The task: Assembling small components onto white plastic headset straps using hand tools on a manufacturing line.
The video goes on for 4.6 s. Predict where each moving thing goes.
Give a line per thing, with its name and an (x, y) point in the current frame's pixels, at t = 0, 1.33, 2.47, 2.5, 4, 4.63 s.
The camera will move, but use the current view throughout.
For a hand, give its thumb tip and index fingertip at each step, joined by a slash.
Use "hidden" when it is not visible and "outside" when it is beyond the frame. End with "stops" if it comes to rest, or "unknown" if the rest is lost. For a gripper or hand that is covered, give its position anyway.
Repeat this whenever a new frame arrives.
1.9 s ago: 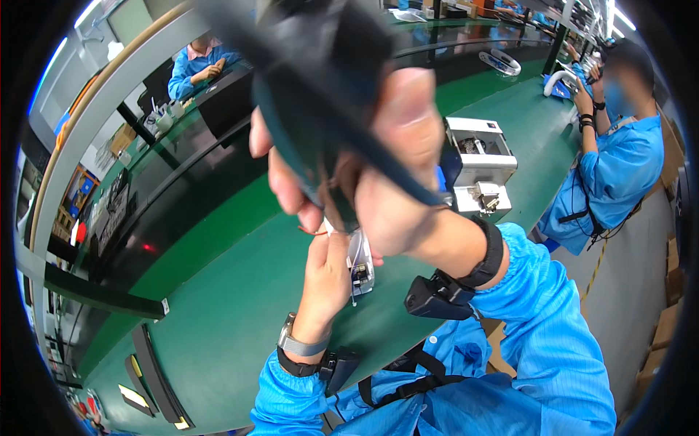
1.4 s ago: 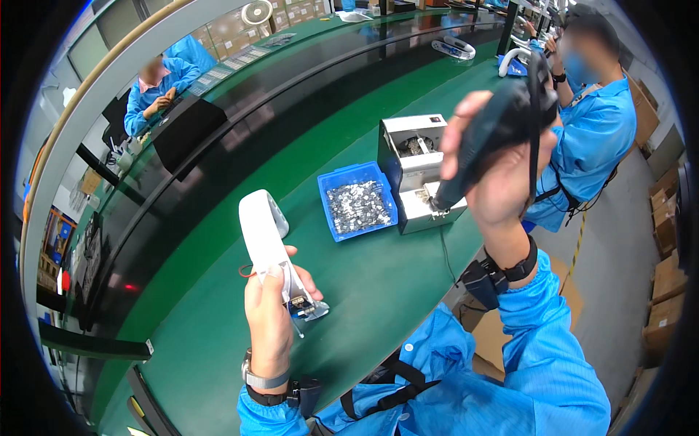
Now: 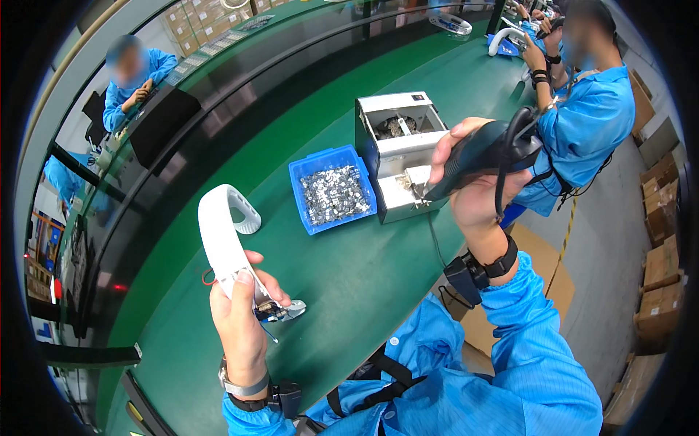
dark teal electric screwdriver: (483, 155) (480, 125) (336, 84) (333, 87) (291, 88) (291, 88)
white U-shaped plastic headset strap: (226, 245) (236, 246) (240, 233) (241, 234) (234, 250) (218, 245)
left hand: (241, 267)/(256, 256) (272, 271)/(271, 254) (285, 266)/(282, 252) (284, 265)/(281, 251) (223, 263)/(255, 259) (216, 277)/(219, 276)
right hand: (541, 179)/(450, 130) (555, 115)/(431, 98) outside/(97, 155) outside/(95, 159) (273, 269)/(268, 219) (223, 268)/(209, 247)

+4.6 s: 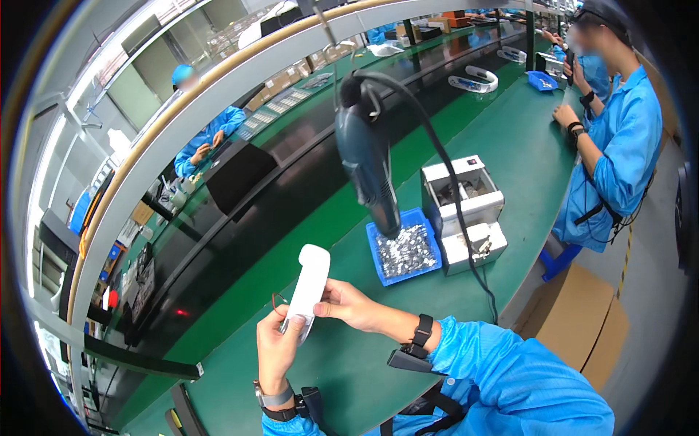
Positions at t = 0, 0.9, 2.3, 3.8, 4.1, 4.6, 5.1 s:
white U-shaped plastic headset strap: (308, 289) (324, 278) (325, 278) (282, 299) (275, 303) (247, 289) (243, 298)
left hand: (304, 314)/(306, 314) (319, 303)/(311, 301) (322, 307)/(310, 303) (327, 307)/(315, 300) (320, 304)/(311, 298) (272, 279)/(266, 272) (256, 282)/(255, 279)
right hand: (312, 307)/(299, 290) (321, 294)/(317, 281) (321, 295)/(317, 284) (326, 291)/(328, 275) (326, 294)/(325, 275) (329, 294)/(318, 281) (331, 287)/(330, 285)

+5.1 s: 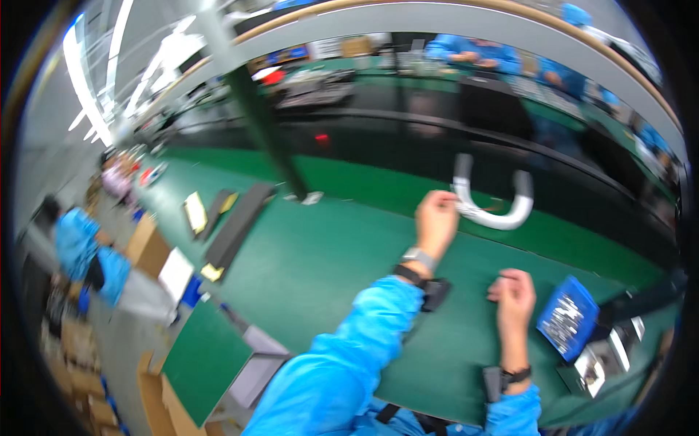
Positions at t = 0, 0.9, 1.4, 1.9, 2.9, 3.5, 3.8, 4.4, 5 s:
left hand: (451, 202)/(453, 199) (457, 204)/(457, 202) (458, 204)/(459, 201) (453, 207)/(454, 204) (520, 342)/(514, 178) (547, 372)/outside unknown
right hand: (502, 279)/(503, 276) (506, 278)/(505, 281) (502, 281)/(501, 282) (490, 282)/(489, 283) (489, 279)/(488, 281) (490, 277)/(488, 280) (484, 279)/(484, 281) (483, 273)/(482, 274) (484, 272)/(483, 275)

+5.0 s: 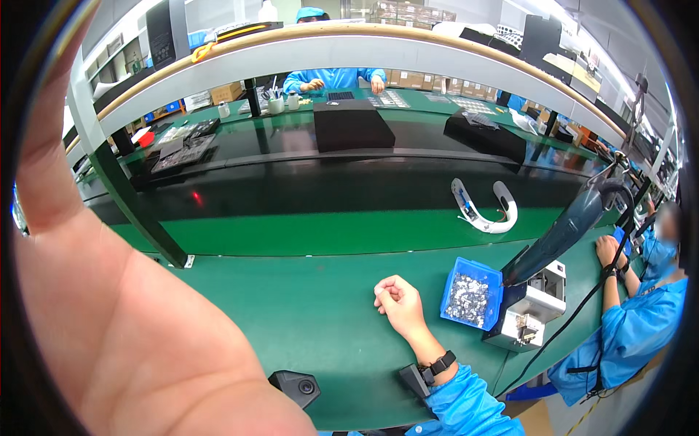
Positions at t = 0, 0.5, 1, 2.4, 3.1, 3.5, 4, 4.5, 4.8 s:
left hand: (325, 372)/(72, 175) (337, 285)/(85, 157) (419, 334)/(242, 230) (363, 276)/(368, 271) (365, 282)/(370, 283) (365, 282)/(370, 284) (367, 282)/(372, 285) (362, 288)/(368, 288) (365, 288)/(371, 287)

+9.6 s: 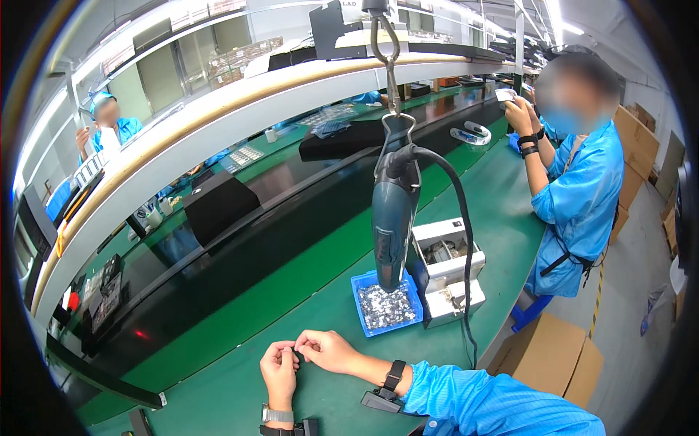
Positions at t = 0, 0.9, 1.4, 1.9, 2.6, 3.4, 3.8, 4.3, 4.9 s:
right hand: (299, 348)/(300, 348) (300, 349)/(300, 350) (299, 348)/(300, 349) (299, 348)/(300, 350) (300, 348)/(300, 349) (285, 344)/(285, 345) stops

